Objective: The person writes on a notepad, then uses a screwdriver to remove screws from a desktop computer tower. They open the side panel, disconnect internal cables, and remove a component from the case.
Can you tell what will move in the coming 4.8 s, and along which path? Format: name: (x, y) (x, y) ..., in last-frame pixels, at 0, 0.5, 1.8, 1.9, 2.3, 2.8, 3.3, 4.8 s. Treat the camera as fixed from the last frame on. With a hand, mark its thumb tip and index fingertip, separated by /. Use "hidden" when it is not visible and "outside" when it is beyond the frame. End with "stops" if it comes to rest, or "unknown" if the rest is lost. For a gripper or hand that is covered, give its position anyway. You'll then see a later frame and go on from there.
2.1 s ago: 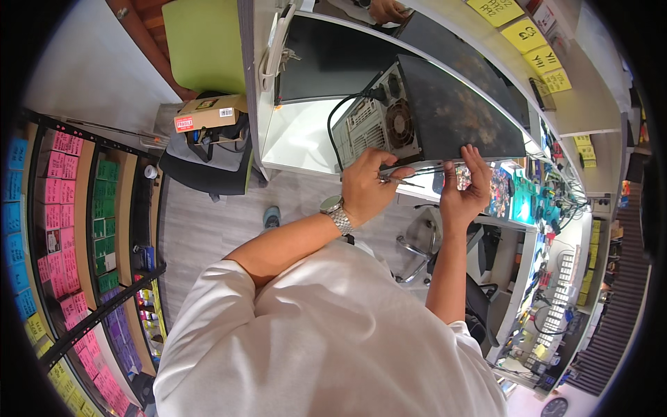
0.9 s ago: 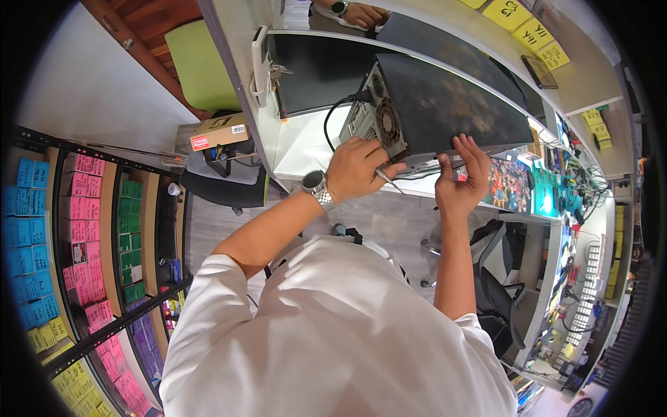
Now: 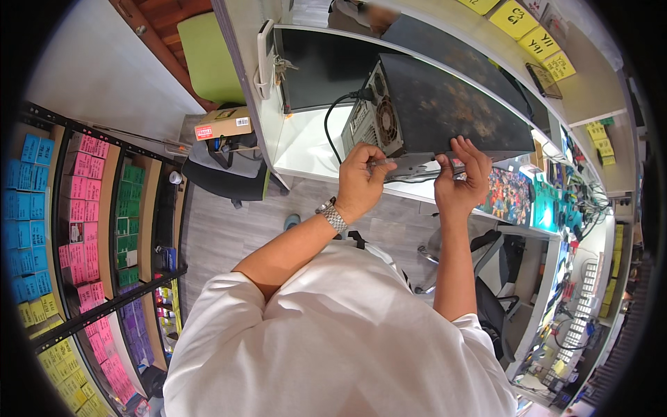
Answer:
small screwdriver: (377, 164) (378, 166) (377, 158) (378, 159) (375, 173) (368, 170) (373, 187) (370, 247)
black windowed computer side panel: (427, 166) (426, 168) (441, 165) (440, 162) (439, 169) (437, 167) (441, 169) (444, 215)
left hand: (390, 164)/(380, 159) (393, 163)/(381, 161) (391, 158)/(377, 153) (392, 158)/(378, 153) (402, 161)/(378, 148) (397, 159)/(377, 152) (395, 181)/(380, 173) (395, 253)/(380, 232)
right hand: (444, 155)/(451, 141) (446, 154)/(451, 144) (493, 153)/(494, 157) (493, 153)/(494, 156) (492, 153)/(496, 156) (490, 152)/(496, 156) (490, 159)/(497, 156) (492, 211)/(502, 198)

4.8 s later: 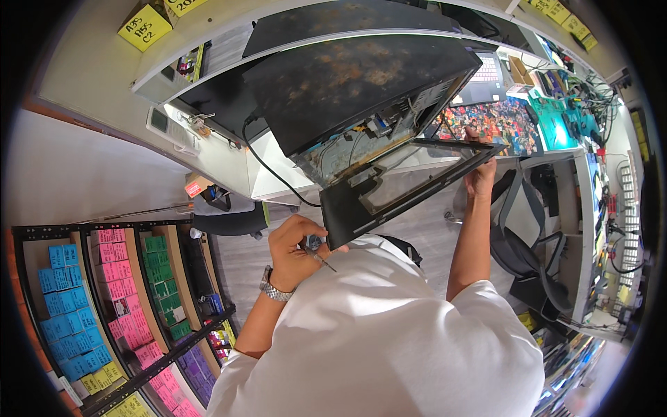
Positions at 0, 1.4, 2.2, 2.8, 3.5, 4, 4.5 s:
small screwdriver: (316, 250) (275, 225) (282, 259) (284, 271) (265, 270) (262, 269) (262, 281)
black windowed computer side panel: (401, 186) (395, 192) (419, 244) (443, 279) (430, 266) (422, 268) (408, 261)
left hand: (347, 248)/(322, 233) (299, 217)/(301, 206) (304, 194)/(305, 199) (290, 268)/(280, 282) (273, 277)/(263, 280) (275, 276)/(254, 280) (274, 286)/(254, 291)
right hand: (471, 156)/(479, 136) (419, 220)/(414, 209) (456, 288)/(458, 268) (458, 325)/(464, 309) (432, 297)/(428, 287) (416, 297)/(426, 289) (405, 294)/(414, 286)

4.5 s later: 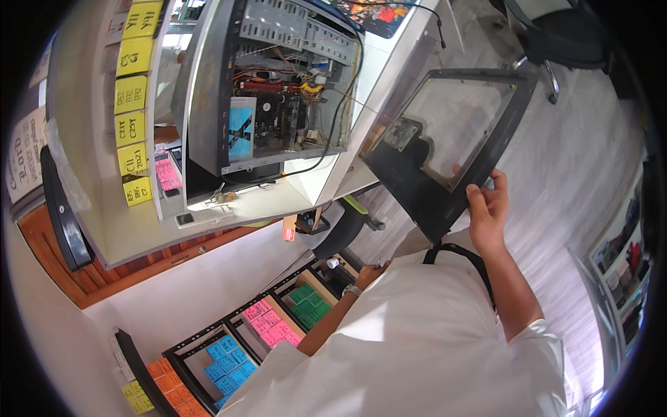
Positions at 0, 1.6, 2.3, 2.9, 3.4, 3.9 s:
small screwdriver: (377, 265) (386, 261) (387, 256) (390, 252) stops
black windowed computer side panel: (443, 146) (422, 136) (427, 136) (426, 141) stops
left hand: (389, 262)/(379, 277) (395, 260)/(389, 274) (396, 257)/(390, 272) (398, 253)/(394, 260) (399, 249)/(391, 264) (398, 247)/(392, 263)
right hand: (472, 185)/(479, 167) (454, 180)/(463, 160) (457, 179)/(467, 161) (457, 183)/(468, 164) (461, 185)/(471, 164) (461, 188)/(472, 166)

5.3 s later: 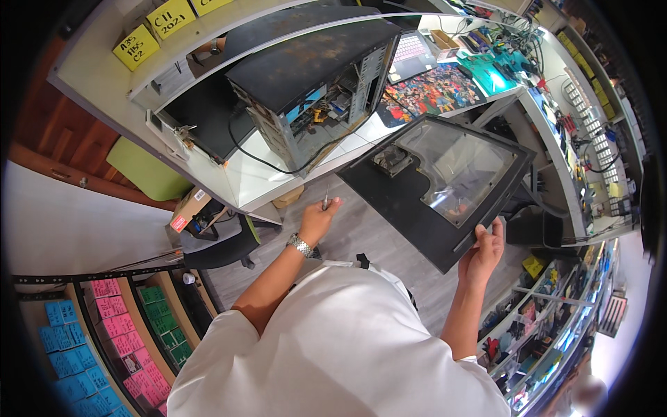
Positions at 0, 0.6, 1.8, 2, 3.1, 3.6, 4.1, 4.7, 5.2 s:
small screwdriver: (325, 201) (330, 197) (334, 187) (341, 147) (311, 120) (314, 123) (311, 127) (313, 123) (308, 120)
black windowed computer side panel: (438, 185) (433, 196) (405, 193) (412, 186) (440, 166) stops
left hand: (338, 200)/(339, 207) (341, 196)/(345, 207) (337, 183)/(342, 174) (343, 149)/(342, 141) (319, 117)/(320, 125) (322, 121)/(311, 124) (314, 124)/(317, 126) (316, 122)/(320, 121) (314, 117)/(318, 128)
right hand: (479, 227)/(486, 212) (472, 238)/(479, 223) (429, 217)/(436, 207) (434, 212)/(441, 202) (452, 193)/(455, 181) stops

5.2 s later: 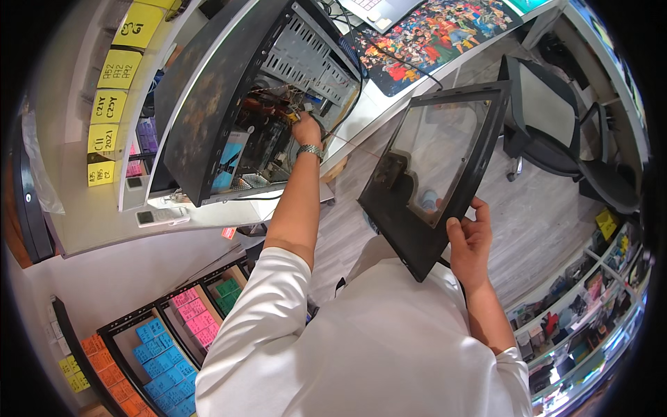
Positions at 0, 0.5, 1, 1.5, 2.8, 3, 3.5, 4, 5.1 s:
black windowed computer side panel: (434, 172) (434, 172) (434, 172) (434, 172) (431, 175) (433, 171) (443, 159) (433, 112) (369, 55)
left hand: (302, 111)/(310, 120) (301, 110)/(312, 124) (308, 109)/(312, 124) (308, 111)/(310, 124) (303, 115)/(310, 113) (305, 113)/(310, 114) (308, 109)/(313, 116) (312, 105)/(319, 110) (322, 105)/(324, 106)
right hand: (451, 220)/(461, 196) (451, 219)/(460, 196) (450, 219)/(459, 195) (450, 218)/(458, 195) (444, 223)/(456, 199) (451, 219)/(465, 192) (478, 195)/(490, 162) (480, 131)/(478, 90) (352, 16)/(363, 7)

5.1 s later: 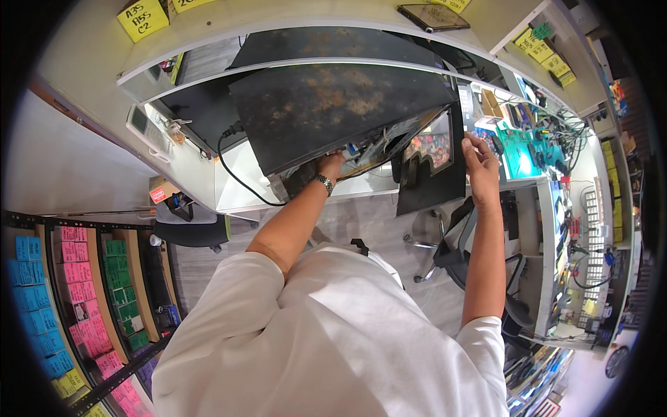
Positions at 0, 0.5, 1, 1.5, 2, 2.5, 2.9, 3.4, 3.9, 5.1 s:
small screwdriver: hidden hidden hidden hidden hidden hidden hidden (328, 181) (339, 226) hidden
left hand: (342, 150)/(343, 152) (342, 142)/(342, 154) (336, 145)/(336, 154) (335, 147)/(334, 150) (335, 145)/(324, 148) (328, 140)/(323, 147) (332, 139)/(322, 140) (332, 187)/(329, 191) (347, 232)/(350, 219) (275, 262)/(263, 265)
right hand: (464, 142)/(463, 136) (414, 232)/(415, 226) (343, 165)/(349, 160) (336, 164)/(340, 165) (343, 163)/(342, 164) (345, 164)/(346, 165) (348, 162)/(348, 168) (340, 178)/(338, 186) (347, 217)/(342, 218) (474, 282)/(475, 276)

